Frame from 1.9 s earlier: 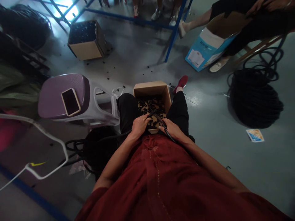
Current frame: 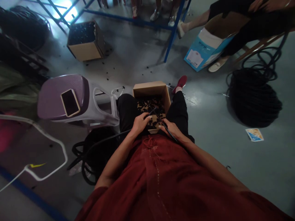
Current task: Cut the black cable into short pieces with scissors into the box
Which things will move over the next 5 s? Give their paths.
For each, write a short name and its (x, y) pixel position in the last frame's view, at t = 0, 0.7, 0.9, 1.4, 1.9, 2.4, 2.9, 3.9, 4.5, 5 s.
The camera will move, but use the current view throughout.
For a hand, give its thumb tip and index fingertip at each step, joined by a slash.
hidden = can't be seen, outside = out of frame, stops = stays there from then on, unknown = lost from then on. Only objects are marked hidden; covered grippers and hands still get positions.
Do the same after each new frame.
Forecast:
black-handled scissors: (163, 125) (163, 125) (163, 125) (163, 125) (162, 125) (163, 125) (163, 125) (163, 126) (166, 113) (169, 108)
left hand: (151, 116)/(151, 116) (150, 116)/(152, 121) (150, 117)/(150, 121) (151, 119)/(151, 116) (150, 119)/(150, 116) (151, 119)/(152, 120) (151, 119)/(151, 124) (150, 120)/(150, 121) (155, 120)/(155, 125) (151, 125)/(152, 118)
right hand: (160, 127)/(160, 123) (161, 127)/(160, 123) (160, 128)/(160, 122) (160, 128)/(159, 123) (159, 127)/(158, 124) (161, 128)/(160, 125) (159, 128)/(159, 123) (161, 128)/(161, 126) (159, 120)/(160, 114) (162, 112)/(164, 107)

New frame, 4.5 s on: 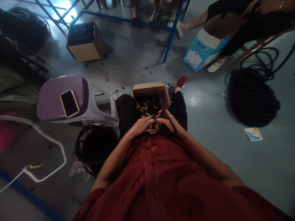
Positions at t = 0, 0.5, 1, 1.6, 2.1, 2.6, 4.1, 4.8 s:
black-handled scissors: (165, 114) (168, 108) (169, 119) (166, 126) (166, 125) (165, 125) (162, 127) (161, 127)
long black cable: (153, 117) (154, 118) (147, 111) (149, 113) (150, 113) (151, 115) stops
left hand: (154, 120)/(154, 126) (150, 125)/(151, 118) (146, 117)/(147, 112) (147, 119)/(148, 113) (148, 120)/(149, 114) (149, 121)/(150, 116) (150, 121)/(152, 125) (150, 121)/(151, 123)
right hand: (158, 120)/(159, 114) (161, 112)/(163, 108) (163, 120)/(165, 117) (161, 128)/(162, 123) (161, 128)/(161, 123) (162, 129)/(161, 123) (160, 132)/(159, 127) (159, 130)/(158, 126)

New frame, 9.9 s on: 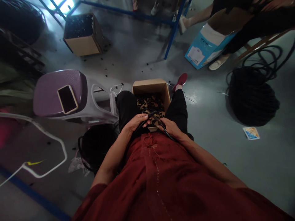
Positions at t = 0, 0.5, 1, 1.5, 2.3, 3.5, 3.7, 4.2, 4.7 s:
black-handled scissors: (161, 123) (161, 124) (162, 124) (165, 122) (164, 123) (168, 111) (169, 118) (167, 124) (164, 124)
left hand: (149, 117)/(150, 119) (150, 116)/(150, 118) (152, 117)/(151, 118) (152, 118)/(151, 118) (152, 118)/(154, 114) (149, 115)/(150, 113) stops
right hand: (158, 126)/(158, 122) (159, 127)/(158, 124) (159, 125)/(159, 124) (160, 123)/(160, 121) (160, 124)/(160, 121) (162, 113)/(163, 110) (164, 120)/(165, 118) (162, 128)/(163, 123) (159, 126)/(159, 120)

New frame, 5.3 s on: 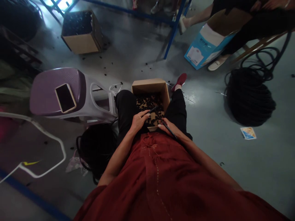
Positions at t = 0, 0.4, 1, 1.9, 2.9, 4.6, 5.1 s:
black-handled scissors: (163, 123) (163, 123) (164, 124) (163, 125) (162, 125) (165, 116) (163, 113)
long black cable: (152, 111) (152, 112) (152, 113) (151, 114) (151, 118) (152, 121) (154, 122)
left hand: (149, 115)/(150, 111) (149, 115)/(151, 112) (150, 116)/(151, 112) (151, 115)/(152, 120) (151, 120)/(152, 118) (154, 124)/(152, 127) (154, 126)/(155, 124)
right hand: (159, 126)/(159, 120) (159, 125)/(159, 122) (162, 127)/(161, 125) (161, 128)/(159, 124) (160, 130)/(160, 124) (160, 123)/(160, 118) (159, 120)/(159, 114)

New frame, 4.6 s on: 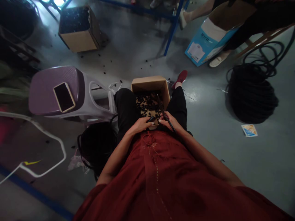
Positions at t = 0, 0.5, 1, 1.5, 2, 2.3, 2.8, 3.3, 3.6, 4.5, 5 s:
black-handled scissors: (165, 114) (163, 111) (168, 108) (168, 122) (165, 123) (163, 123) stops
long black cable: (152, 119) (153, 120) (154, 115) (149, 109) (149, 109) (148, 109) (150, 111) stops
left hand: (154, 122)/(152, 126) (154, 125)/(154, 123) (151, 120)/(152, 116) (145, 113)/(146, 110) (146, 114)/(148, 112) (146, 114)/(147, 111) (147, 115)/(149, 112) (149, 116)/(151, 114) (149, 115)/(151, 114) (150, 115)/(151, 120) (150, 118)/(150, 115)
right hand: (159, 121)/(160, 116) (159, 118)/(159, 112) (161, 113)/(162, 108) (164, 125)/(164, 119) (160, 127)/(160, 119) (159, 126)/(158, 119) (158, 125)/(158, 119) (159, 125)/(159, 120) stops

